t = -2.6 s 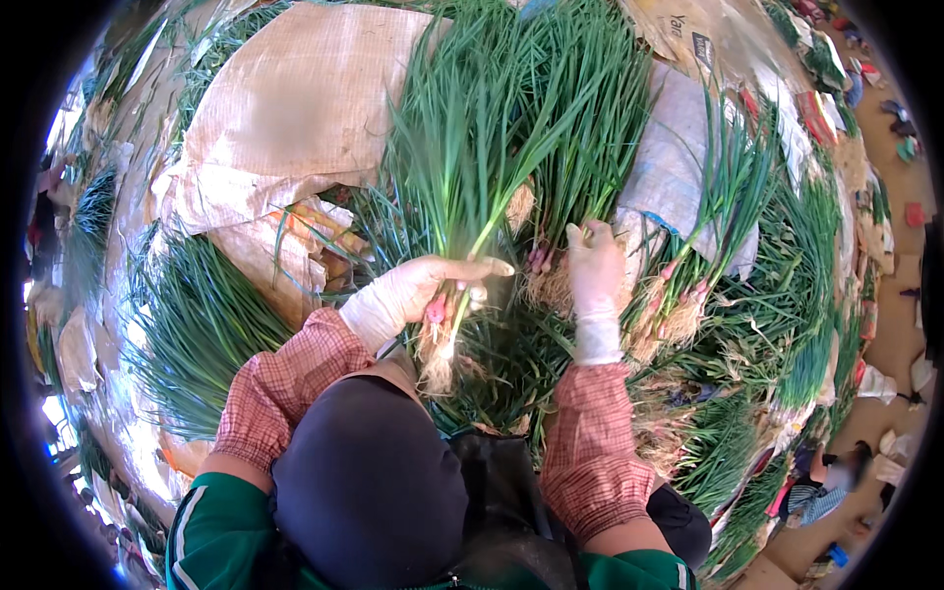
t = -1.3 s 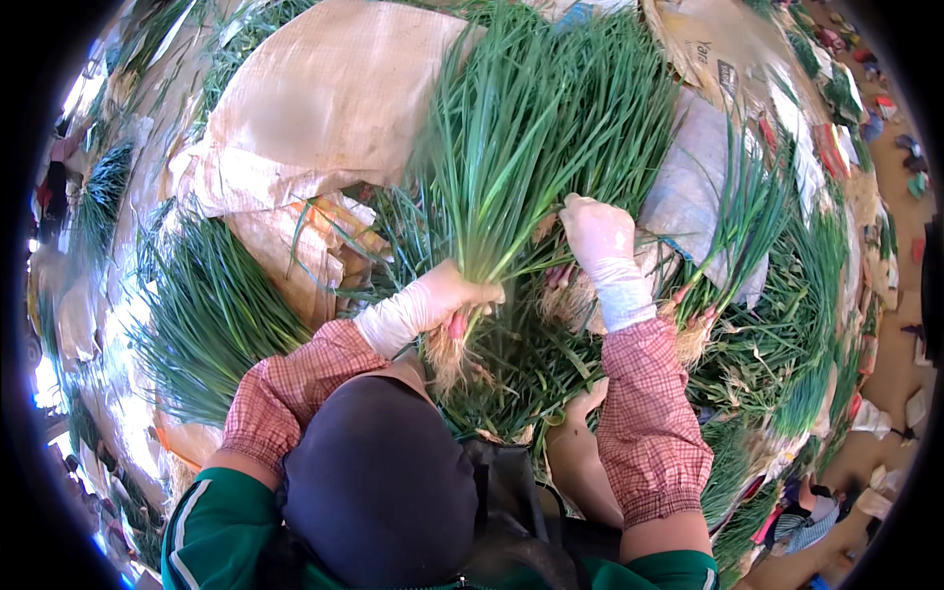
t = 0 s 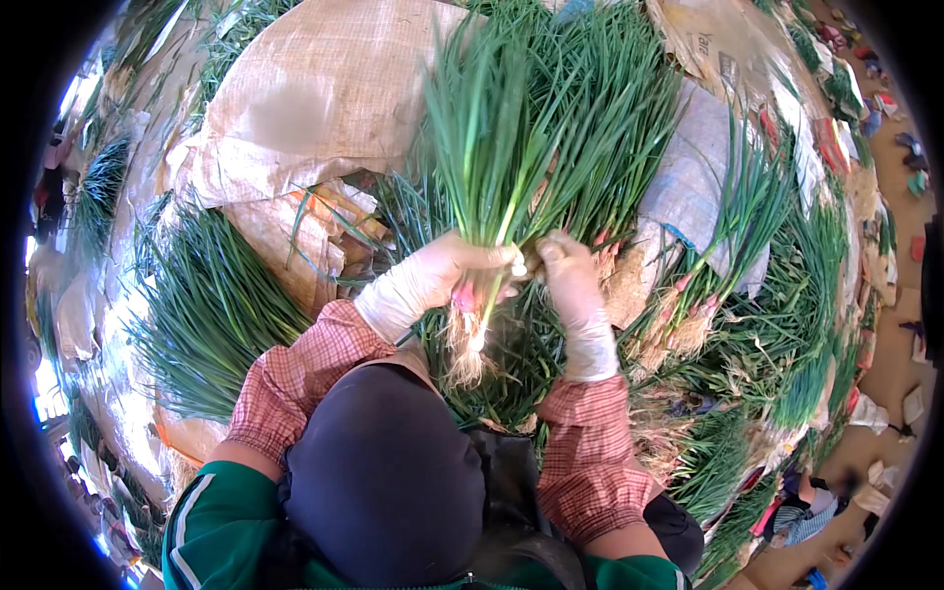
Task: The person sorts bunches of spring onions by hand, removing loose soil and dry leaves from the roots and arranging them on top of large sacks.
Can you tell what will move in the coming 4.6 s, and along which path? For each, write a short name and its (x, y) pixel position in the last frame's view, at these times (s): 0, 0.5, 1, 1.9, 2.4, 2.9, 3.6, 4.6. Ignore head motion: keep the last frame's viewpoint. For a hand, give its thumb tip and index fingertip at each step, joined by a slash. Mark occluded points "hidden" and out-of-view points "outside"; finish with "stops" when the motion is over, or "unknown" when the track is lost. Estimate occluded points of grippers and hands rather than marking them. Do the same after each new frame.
bunch of spring onions: (481, 192) (490, 205) (511, 210) (474, 196) (477, 205) (475, 204) (484, 209) (459, 195)
thin spring onion: (568, 184) (577, 192) (816, 424) hidden hidden hidden hidden hidden
left hand: (507, 251)/(518, 259) (501, 263)/(514, 269) (505, 263)/(532, 250) (491, 246)/(505, 247) (504, 278)/(508, 279) (484, 268)/(505, 254) (497, 291)/(493, 281) (476, 258)/(487, 256)
right hand: (544, 241)/(533, 244) (536, 244)/(532, 254) (773, 464)/(781, 459) (571, 259)/(572, 263) (537, 251)/(530, 248) (562, 245)/(554, 250) (511, 277)/(520, 279) (556, 235)/(547, 235)

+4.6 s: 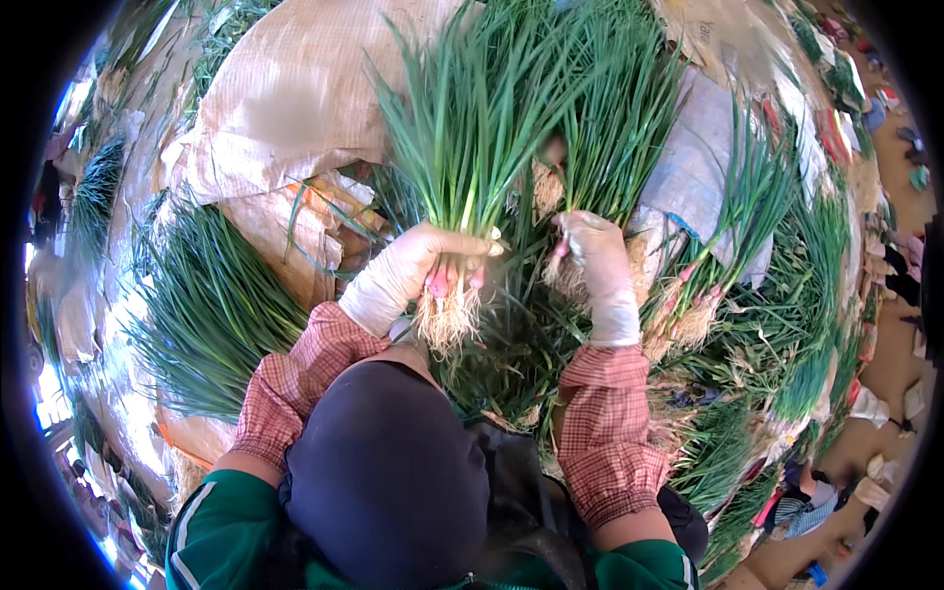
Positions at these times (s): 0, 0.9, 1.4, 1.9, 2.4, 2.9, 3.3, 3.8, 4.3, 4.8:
bunch of spring onions: (462, 184) (467, 183) (485, 190) (478, 194) (472, 195) (452, 163) (474, 151) (499, 184) (510, 186) (506, 192)
small cluster of spring onions: (587, 170) (615, 161) (546, 199) (529, 199) (531, 199) (828, 371) hidden hidden hidden hidden
left hand: (480, 249)/(492, 247) (480, 242)/(497, 250) (494, 257)/(510, 261) (488, 259)/(506, 260) (479, 258)/(490, 268) (470, 225)/(492, 217) (484, 206)/(504, 205) (515, 251)/(527, 247) (520, 251)/(530, 255) (506, 256)/(522, 255)
right hand: (562, 224)/(552, 224) (604, 207)/(599, 208) (534, 250)/(531, 247) (530, 239)/(515, 240) (516, 235)/(507, 242) (779, 424)/(792, 406) (721, 475)/(722, 469) (602, 229)/(601, 239) (555, 242)/(543, 235) (546, 228)/(533, 226)

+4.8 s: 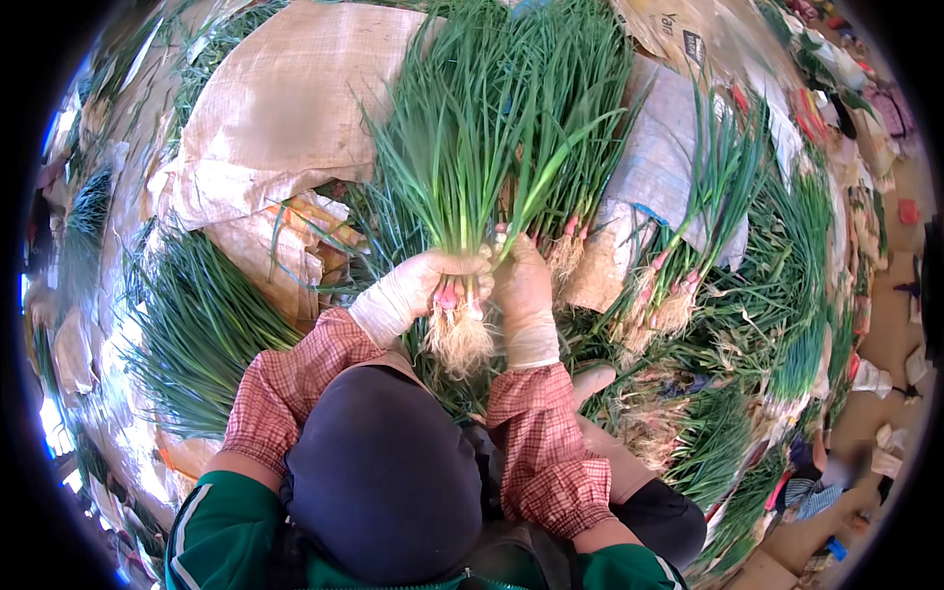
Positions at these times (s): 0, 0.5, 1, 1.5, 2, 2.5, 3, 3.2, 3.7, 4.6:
bunch of spring onions: (462, 199) (460, 197) (475, 205) (458, 208) (429, 192) (461, 199) (419, 195) (445, 197) (455, 199) (423, 197)
left hand: (466, 259)/(482, 257) (471, 251)/(488, 249) (480, 267)/(492, 264) (475, 274)/(486, 266) (453, 253)/(475, 230) (471, 267)/(484, 253) (441, 249)/(464, 224) (465, 257)/(493, 242) (478, 278)/(483, 266) (422, 254)/(438, 242)
right hand: (504, 230)/(492, 229) (543, 244)/(547, 254) (497, 261)/(488, 260) (502, 254)/(492, 256) (518, 264)/(517, 277) (518, 260)/(507, 251) (517, 277)/(517, 285) (558, 213)/(558, 217) (498, 249)/(495, 253) (517, 238)/(501, 240)

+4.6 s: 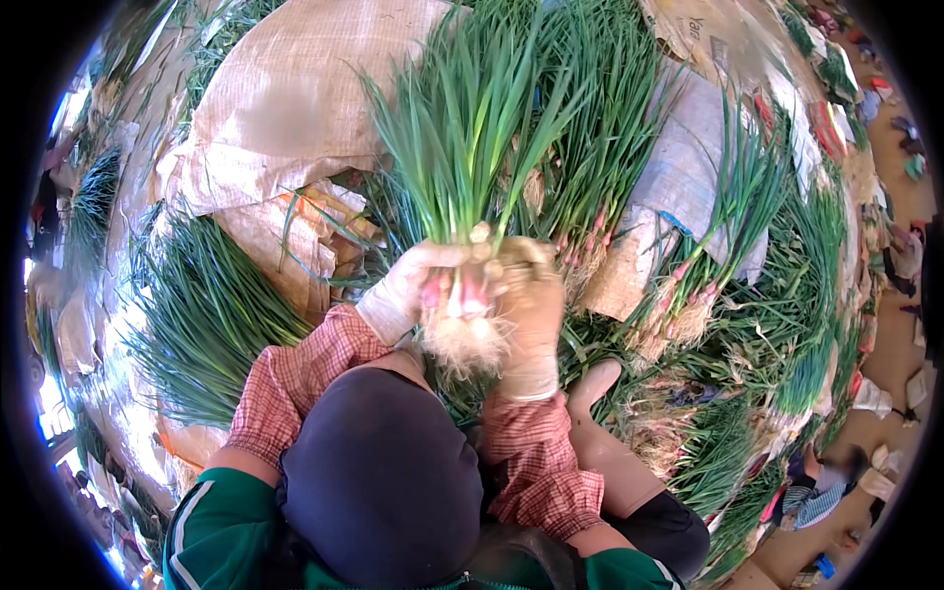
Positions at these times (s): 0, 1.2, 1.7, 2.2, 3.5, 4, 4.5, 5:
bunch of spring onions: (459, 192) (455, 174) (466, 199) (481, 195) (455, 198) (471, 193) (451, 189) (428, 184)
left hand: (454, 252)/(471, 239) (477, 243)/(490, 228) (482, 284)/(505, 268) (499, 265)/(505, 257) (461, 242)/(493, 234) (489, 259)/(501, 248) (449, 244)/(482, 227) (441, 240)/(468, 218)
right hand: (552, 241)/(535, 241) (527, 224)/(517, 228) (530, 301)/(530, 299) (519, 277)/(508, 278) (564, 247)/(572, 253) (525, 233)/(509, 230) (577, 234)/(584, 238) (584, 239)/(579, 243)

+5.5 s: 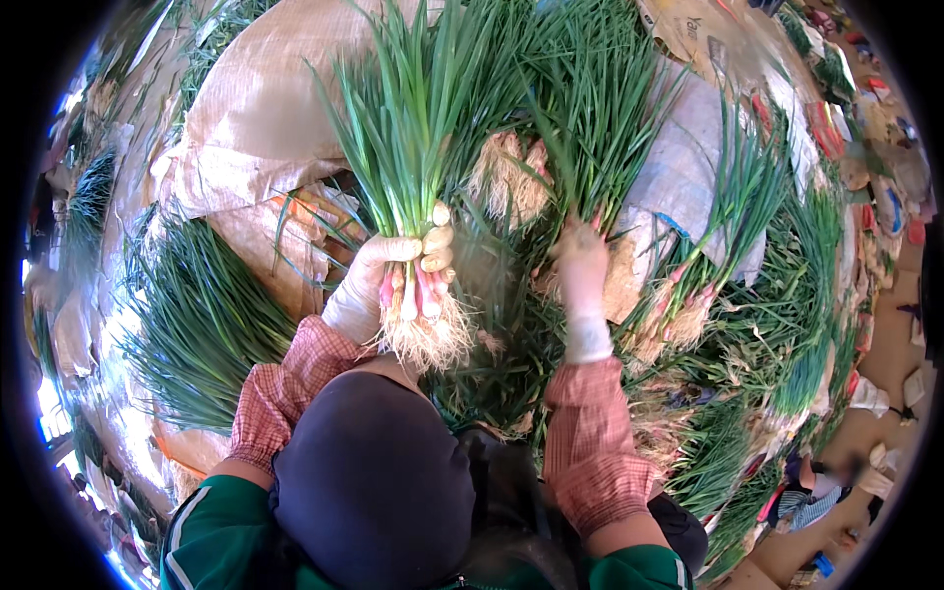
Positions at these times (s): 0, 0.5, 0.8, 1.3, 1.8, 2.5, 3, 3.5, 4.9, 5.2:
bunch of spring onions: (404, 184) (405, 181) (412, 185) (452, 196) (454, 200) (445, 200) (451, 201) (447, 190) (452, 193) (434, 176)
left hand: (420, 247)/(455, 218) (412, 253)/(448, 217) (411, 252)/(449, 219) (466, 255)/(481, 255) (469, 271)/(480, 262) (467, 263)/(487, 250) (463, 257)/(485, 254) (451, 248)/(486, 227) (451, 249)/(491, 230) (423, 236)/(473, 199)
right hand: (567, 234)/(562, 231) (480, 296)/(484, 287) (597, 264)/(583, 252) (517, 238)/(497, 235) (495, 232)/(491, 237) (563, 270)/(567, 273) (526, 245)/(512, 239) (625, 226)/(627, 234) (520, 241)/(499, 240) (561, 238)/(561, 250)

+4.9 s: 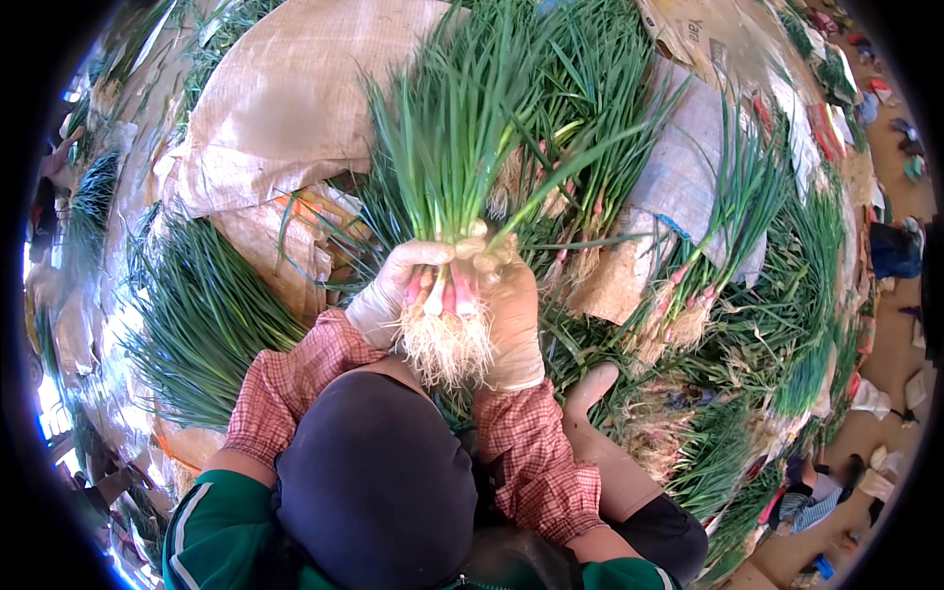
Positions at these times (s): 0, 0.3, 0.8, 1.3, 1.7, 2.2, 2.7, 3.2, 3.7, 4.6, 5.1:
bunch of spring onions: (444, 195) (426, 178) (474, 200) (461, 204) (442, 201) (440, 192) (457, 203) (455, 203) (430, 192) (435, 195) (448, 202)
left hand: (444, 250)/(483, 231) (415, 237)/(465, 200) (483, 273)/(498, 266) (479, 267)/(495, 256) (448, 265)/(477, 238) (435, 233)/(480, 220) (467, 267)/(489, 264) (467, 265)/(487, 257) (437, 242)/(469, 238) (441, 259)/(472, 237) (460, 264)/(484, 260)
right hand: (513, 242)/(492, 241) (554, 238)/(554, 250) (523, 253)/(514, 253) (525, 279)/(509, 273) (514, 232)/(501, 227) (607, 210)/(619, 208) (511, 258)/(501, 262) (534, 263)/(516, 251) (513, 242)/(491, 235) (551, 252)/(545, 260) (526, 238)/(511, 232)

